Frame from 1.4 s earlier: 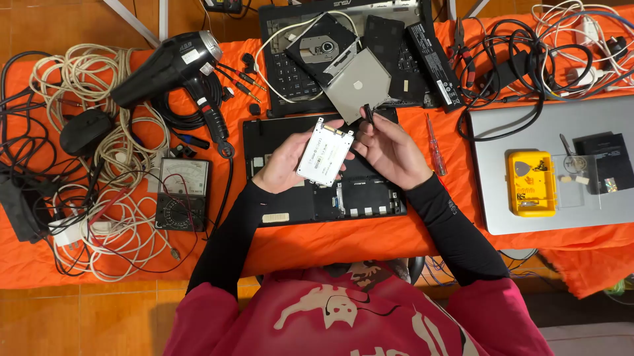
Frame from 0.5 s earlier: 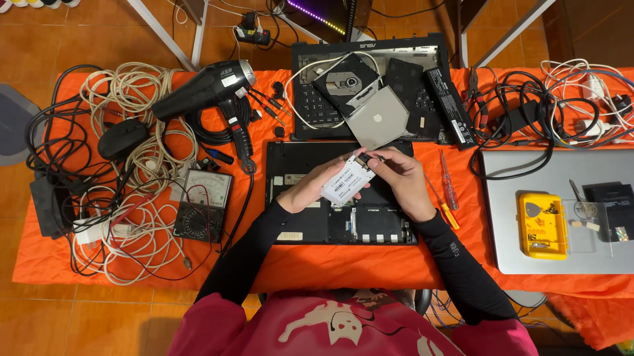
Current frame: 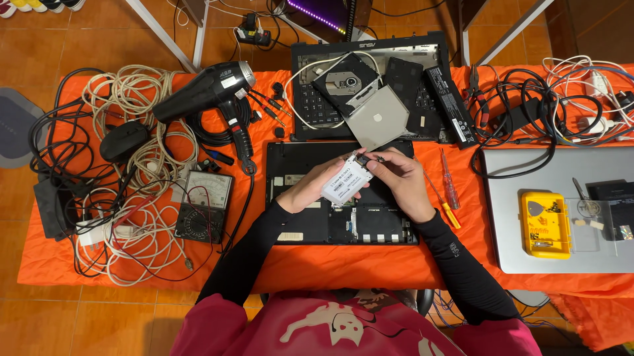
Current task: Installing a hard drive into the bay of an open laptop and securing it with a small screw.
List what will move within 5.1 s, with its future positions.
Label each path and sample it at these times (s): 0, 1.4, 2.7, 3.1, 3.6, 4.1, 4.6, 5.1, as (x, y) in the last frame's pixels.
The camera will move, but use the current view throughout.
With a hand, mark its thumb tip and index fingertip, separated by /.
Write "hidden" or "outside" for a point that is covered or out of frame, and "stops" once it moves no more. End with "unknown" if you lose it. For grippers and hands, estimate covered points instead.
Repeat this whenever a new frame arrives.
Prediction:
silver hard drive in metal caddy: (347, 181) (349, 182) (344, 187) (344, 183) (345, 179) (371, 155) (372, 161) (373, 162)
small black drive connector cable: (364, 159) (365, 160) (358, 164) (357, 163) (347, 152) (338, 142) (337, 156) (339, 159)
left hand: (341, 159)/(364, 149) (341, 158)/(365, 157) (340, 162)/(363, 157) (336, 161)/(357, 155) (341, 169)/(343, 145) (333, 156)/(332, 129) (328, 152)/(338, 150) (332, 155)/(338, 144)
right hand: (372, 166)/(366, 157) (371, 165)/(367, 158) (366, 172)/(364, 165) (367, 174)/(362, 160) (345, 212)/(359, 152) (376, 170)/(373, 155) (383, 166)/(373, 160) (384, 166)/(371, 158)

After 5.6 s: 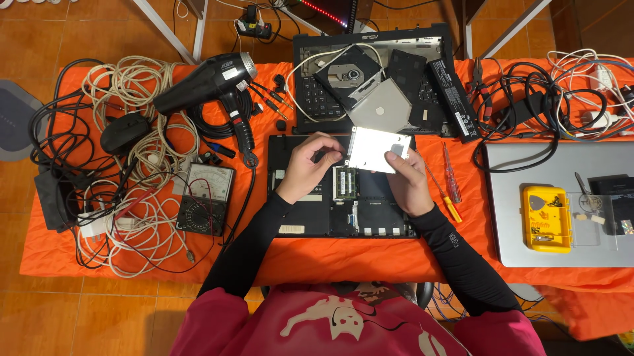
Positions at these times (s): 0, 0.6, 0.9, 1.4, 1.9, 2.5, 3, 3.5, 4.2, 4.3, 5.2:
small black drive connector cable: (345, 151) (343, 155) (343, 154) (347, 152) (344, 153) (352, 139) (341, 150) (341, 153) (344, 149) (347, 145) (353, 151)
left hand: (341, 155)/(340, 151) (338, 153)/(338, 152) (337, 153)/(339, 154) (344, 161)/(340, 157) (338, 153)/(339, 152) (334, 139)/(335, 131) (338, 148)/(343, 141) (338, 150)/(344, 127) (338, 147)/(339, 127) (337, 144)/(342, 135) (344, 158)/(344, 156)
right hand: (391, 154)/(380, 150) (389, 155)/(376, 149) (389, 154)/(376, 148) (393, 151)/(381, 147) (391, 153)/(377, 144) (401, 147)/(390, 139) (385, 159)/(377, 148) (385, 160)/(377, 150) (390, 158)/(381, 149) (393, 156)/(384, 148) (402, 151)/(390, 142)

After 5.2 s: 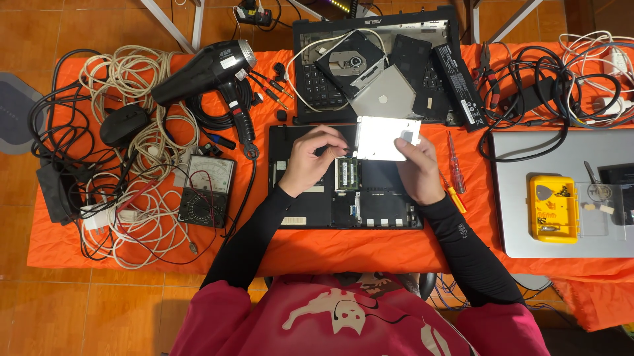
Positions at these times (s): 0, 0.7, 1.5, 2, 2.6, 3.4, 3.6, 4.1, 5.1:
silver hard drive in metal caddy: (386, 138) (391, 131) (386, 131) (419, 180) (409, 209) (385, 219) (380, 200) (230, 132) (148, 177)
black hair dryer: (209, 69) (209, 69) (209, 69) (209, 69) (209, 69) (209, 69) (209, 69) (209, 69) (283, 72)
small black drive connector cable: (353, 143) (357, 128) (352, 129) (362, 166) (372, 206) hidden hidden hidden hidden
left hand: (344, 150)/(344, 148) (337, 138)/(336, 121) (351, 147)/(352, 126) (360, 167)/(355, 125) (382, 231)/(377, 185) (376, 237)/(375, 198) (367, 224)/(356, 180) (256, 157)/(225, 119) (182, 171)/(139, 171)
right hand: (402, 141)/(390, 133) (402, 136)/(389, 133) (397, 133)/(395, 116) (432, 181)/(437, 164) (423, 212)/(442, 186) (395, 226)/(409, 187) (394, 235)/(414, 178) (354, 155)/(346, 137) (296, 123)/(301, 87)

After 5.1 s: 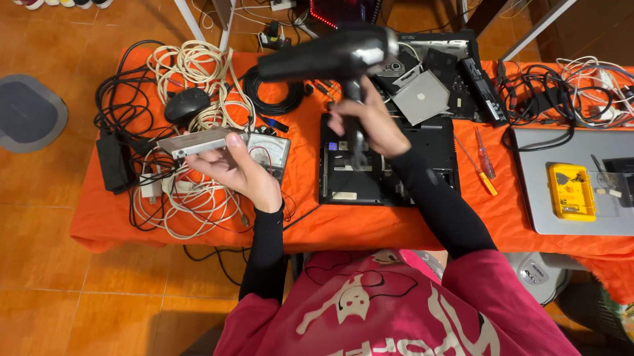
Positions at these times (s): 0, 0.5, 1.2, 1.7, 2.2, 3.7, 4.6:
silver hard drive in metal caddy: (201, 142) (276, 118) (313, 121) (311, 121) (313, 116) (329, 112) (338, 118)
black hair dryer: (337, 55) (439, 146) (449, 161) (438, 164) (444, 165) (455, 166) (457, 168)
left hand: (234, 138)/(191, 136) (300, 130)/(263, 113) (338, 141)/(306, 112) (332, 139)/(306, 116) (331, 138)/(308, 109) (344, 139)/(319, 104) (319, 131)/(349, 123)
right hand: (338, 106)/(341, 76) (411, 180)/(411, 175) (426, 186)/(425, 195) (419, 191)/(417, 196) (420, 190)/(417, 195) (428, 191)/(424, 194) (430, 191)/(425, 194)

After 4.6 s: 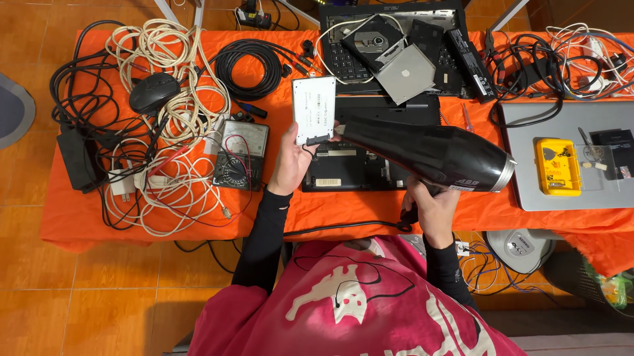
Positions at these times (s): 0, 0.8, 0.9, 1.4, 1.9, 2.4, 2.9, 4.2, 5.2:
silver hard drive in metal caddy: (314, 109) (332, 115) (323, 111) (293, 112) (277, 111) (219, 137) (235, 130) (396, 121) (385, 139)
black hair dryer: (436, 156) (446, 156) (447, 155) (426, 156) (424, 139) (315, 26) (248, 39) (229, 61) (229, 61)
small black drive connector cable: (317, 140) hidden hidden hidden hidden hidden hidden hidden (356, 136)
left hand: (294, 124)/(326, 114) (342, 144)/(321, 103) (338, 141)/(314, 103) (315, 126)/(293, 107) (297, 130)/(274, 94) (232, 146)/(203, 126) (246, 143)/(225, 120) (354, 126)/(350, 105) (353, 142)/(352, 125)
right hand: (413, 180)/(408, 183) (420, 179)/(417, 178) (419, 179)/(416, 180) (404, 182)/(403, 181) (404, 171)/(405, 170) (318, 66)/(322, 68) (249, 55)/(261, 66) (411, 108)/(403, 107) (400, 125)/(393, 121)

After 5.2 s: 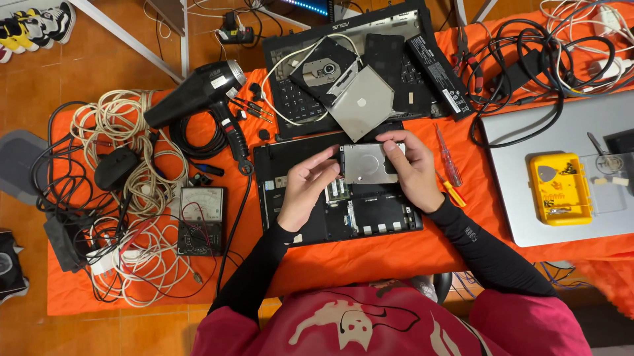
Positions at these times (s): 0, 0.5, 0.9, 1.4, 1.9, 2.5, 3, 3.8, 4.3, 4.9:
silver hard drive in metal caddy: (372, 163) (374, 168) (375, 167) (378, 163) (389, 203) (375, 208) (376, 206) (376, 205) (377, 201) (382, 204)
small black drive connector cable: (340, 162) (342, 169) (346, 169) (352, 188) (358, 207) (346, 212) (347, 208) (347, 204) hidden hidden
left hand: (338, 170)/(337, 146) (337, 172)/(338, 154) (344, 183)/(343, 178) (328, 170)/(337, 145) (348, 230)/(353, 190) (357, 232)/(348, 195) (353, 227)/(344, 191) (354, 213)/(340, 188) (353, 199)/(346, 190) (361, 210)/(364, 195)
right hand: (387, 147)/(380, 141) (389, 149)/(380, 144) (393, 146)/(386, 140) (390, 141)/(385, 141) (397, 188)/(386, 185) (380, 196)/(370, 191) (386, 195)/(371, 189) (389, 224)/(381, 187) (390, 219)/(386, 183) (400, 216)/(407, 188)

